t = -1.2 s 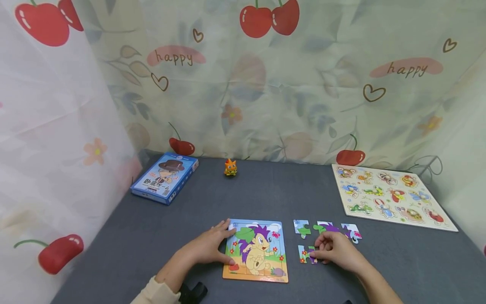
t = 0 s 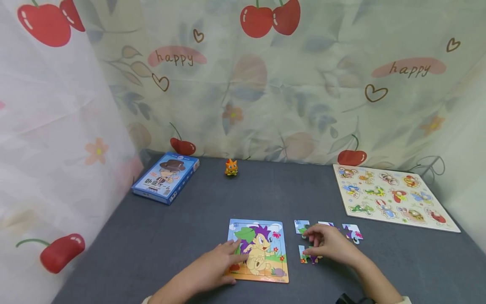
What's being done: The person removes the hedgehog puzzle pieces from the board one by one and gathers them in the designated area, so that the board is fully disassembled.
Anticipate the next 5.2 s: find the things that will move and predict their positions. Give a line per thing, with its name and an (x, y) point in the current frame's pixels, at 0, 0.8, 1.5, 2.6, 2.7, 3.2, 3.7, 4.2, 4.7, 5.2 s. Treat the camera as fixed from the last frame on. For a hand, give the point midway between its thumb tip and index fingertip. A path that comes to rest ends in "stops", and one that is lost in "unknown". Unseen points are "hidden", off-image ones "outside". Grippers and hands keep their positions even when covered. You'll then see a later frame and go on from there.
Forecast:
puzzle piece with beige hedgehog torso: (257, 249) (257, 249) (257, 249) (261, 248) (264, 247) (285, 245) (310, 246) (329, 251) (337, 256) (336, 257)
right hand: (300, 241) (258, 236) (254, 238) (258, 230) (261, 229) (282, 229) (305, 230) (323, 234) (329, 239) (328, 242)

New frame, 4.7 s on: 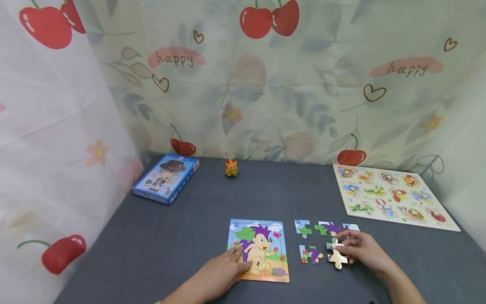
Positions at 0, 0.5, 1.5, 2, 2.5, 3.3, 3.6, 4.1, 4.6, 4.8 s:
right hand: (330, 238) (328, 241) (332, 246) (332, 246) (331, 240) (289, 232) (277, 235) (273, 240) stops

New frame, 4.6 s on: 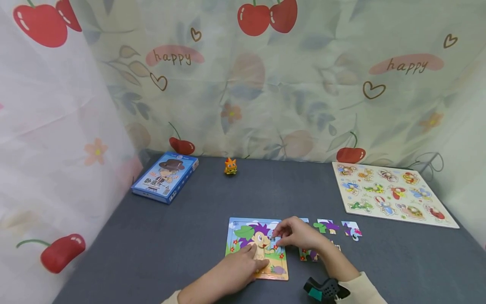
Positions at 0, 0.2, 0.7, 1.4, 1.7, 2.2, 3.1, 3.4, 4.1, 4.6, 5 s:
puzzle piece with hedgehog paw, sky and flowers: (274, 247) (274, 246) (273, 243) (299, 241) (314, 241) (338, 246) (362, 252) stops
right hand: (273, 238) (273, 238) (275, 235) (301, 233) (315, 232) (337, 233) (359, 240) (359, 243) (361, 245) (358, 248) (357, 247)

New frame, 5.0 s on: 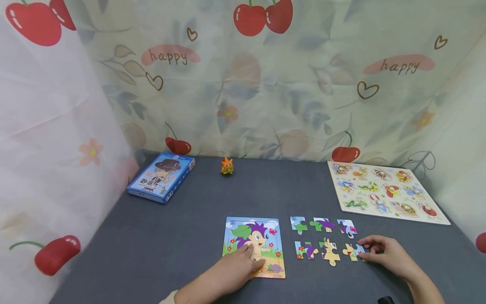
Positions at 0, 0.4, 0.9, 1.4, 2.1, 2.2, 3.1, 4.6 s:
left hand: (260, 267) (254, 256) (241, 243) unknown
right hand: (353, 244) (343, 234) (307, 230) (273, 231) (240, 246) (238, 247) (237, 250) (233, 247)

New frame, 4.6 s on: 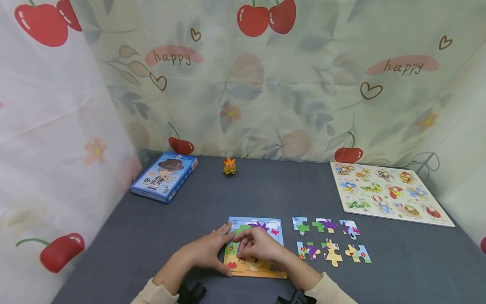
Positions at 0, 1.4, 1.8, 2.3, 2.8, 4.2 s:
corner puzzle piece with red apple: (233, 263) (235, 250) (234, 250) (250, 254) (284, 263) (312, 281)
right hand: (235, 246) (246, 247) (245, 243) (254, 241) (278, 247) (311, 270)

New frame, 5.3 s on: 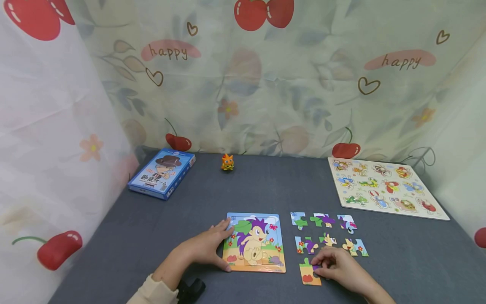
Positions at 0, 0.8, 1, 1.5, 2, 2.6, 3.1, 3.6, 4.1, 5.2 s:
puzzle piece with hedgehog feet: (254, 258) (254, 258) (254, 258) (254, 258) (254, 258) (253, 256) (256, 254) (272, 257) (294, 264) (330, 274)
right hand: (308, 263) (301, 251) (286, 246) (259, 247) (256, 250) (256, 250) (260, 247) (275, 248) (295, 253) (329, 259)

